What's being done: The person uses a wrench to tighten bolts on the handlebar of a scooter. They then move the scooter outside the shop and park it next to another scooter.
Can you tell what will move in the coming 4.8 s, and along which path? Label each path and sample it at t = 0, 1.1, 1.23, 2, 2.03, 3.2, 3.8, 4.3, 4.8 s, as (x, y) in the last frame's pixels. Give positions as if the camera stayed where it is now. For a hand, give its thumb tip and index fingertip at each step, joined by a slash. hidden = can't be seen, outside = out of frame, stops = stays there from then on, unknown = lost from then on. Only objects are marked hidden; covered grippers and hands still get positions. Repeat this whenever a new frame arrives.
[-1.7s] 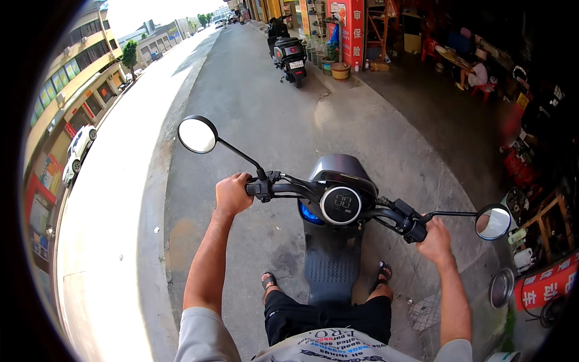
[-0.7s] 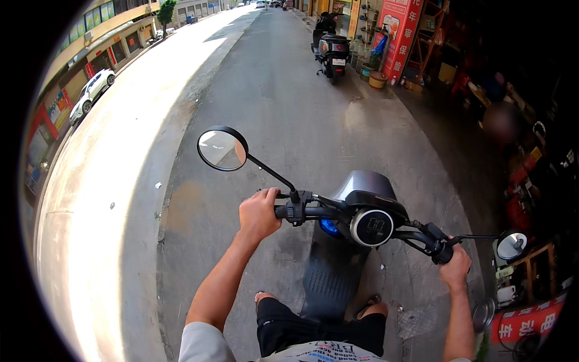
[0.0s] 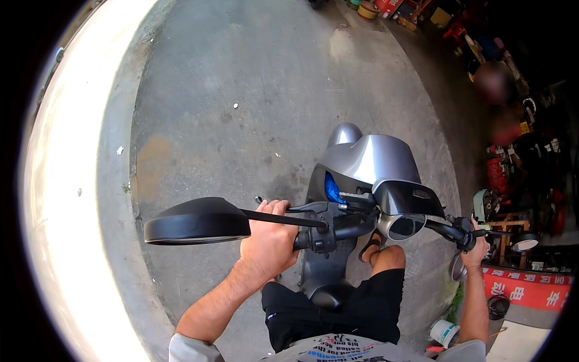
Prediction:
gray electric scooter with silver top box: (326, 258) (384, 243) (387, 243) (407, 238) (406, 239) (384, 163) (332, 41) outside outside
left hand: (293, 241)/(294, 225) (308, 191)/(311, 162) (316, 191)/(319, 163) (324, 192)/(326, 170) (324, 193)/(326, 171) (303, 139)/(298, 116) (260, 25)/(259, 16) outside outside
right hand: (465, 238)/(475, 217) (466, 189)/(468, 178) (466, 193)/(469, 182) (463, 194)/(468, 178) (463, 194)/(468, 178) (444, 102)/(445, 89) (384, 14)/(379, 6) outside outside

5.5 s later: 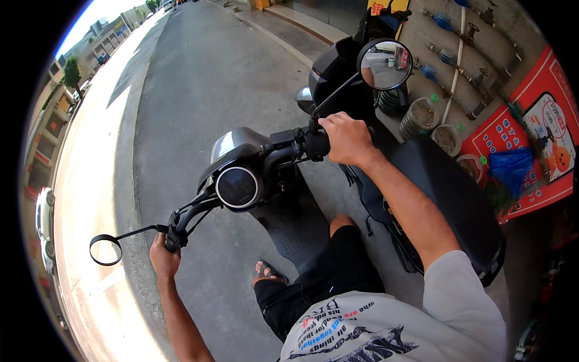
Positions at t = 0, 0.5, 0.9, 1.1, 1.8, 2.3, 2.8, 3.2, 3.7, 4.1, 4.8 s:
gray electric scooter with silver top box: (297, 232) (213, 202) (196, 231) (205, 268) (331, 354) (356, 351) (347, 355) (353, 354) (353, 345) (359, 341) (359, 338)
left hand: (174, 246)/(168, 234) (160, 225)/(151, 209) (150, 242)/(137, 226) (153, 271)/(143, 262) (243, 360)/(236, 356) (248, 351)/(241, 345) (240, 342)/(228, 334) (232, 343)/(221, 337) (222, 348)/(214, 346) (225, 348)/(212, 341) (238, 358)/(228, 360)
right hand: (332, 140)/(324, 122) (307, 111)/(295, 92) (318, 118)/(300, 95) (326, 137)/(310, 113) (401, 306)/(415, 293) outside outside outside outside stops

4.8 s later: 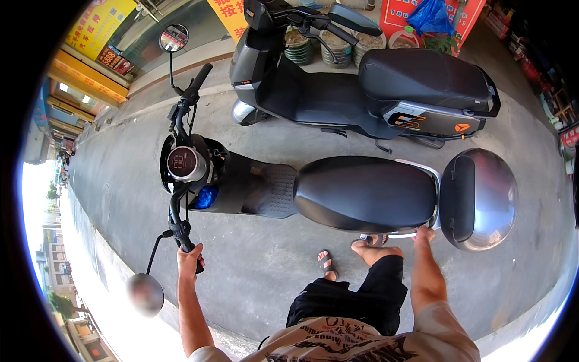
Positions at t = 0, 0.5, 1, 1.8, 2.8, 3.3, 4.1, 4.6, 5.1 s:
gray electric scooter with silver top box: (294, 190) (292, 189) (295, 187) (299, 191) (302, 189) (273, 193) (265, 188) (268, 185) (272, 185)
scooter keys with black fob: hidden hidden hidden hidden hidden (230, 155) (232, 160) (233, 155) (242, 153)
left hand: (200, 246)/(195, 252) (200, 254)/(194, 256) (210, 252)/(204, 255) (220, 252)/(215, 258) (249, 221)/(246, 228) (250, 227)/(248, 232) (251, 231)/(250, 234) (237, 241)/(235, 245) (251, 230)/(248, 233)
right hand: (421, 226)/(421, 225) (423, 230)/(422, 232) (429, 231)/(427, 231) (430, 244)/(427, 242) (409, 247)/(407, 251) (237, 154)/(239, 157) (224, 153)/(227, 157) (225, 154)/(232, 154) (236, 150)/(240, 152)

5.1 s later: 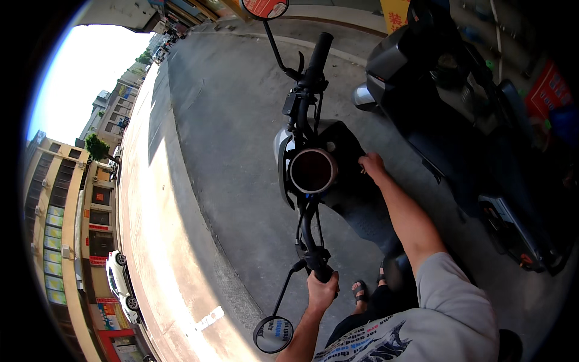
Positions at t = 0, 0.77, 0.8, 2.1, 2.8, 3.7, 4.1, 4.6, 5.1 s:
gray electric scooter with silver top box: (373, 222) (367, 243) (365, 244) (467, 290) stops
scooter keys with black fob: (364, 168) (393, 290) (394, 294) hidden outside outside hidden hidden hidden
left hand: (334, 273)/(330, 274) (300, 262)/(302, 249) (301, 262)/(303, 250) (329, 361)/(333, 360) outside outside (521, 351)/(520, 349) unknown
right hand: (360, 161)/(362, 164) (393, 280)/(393, 285) (395, 284)/(395, 289) outside outside outside unknown

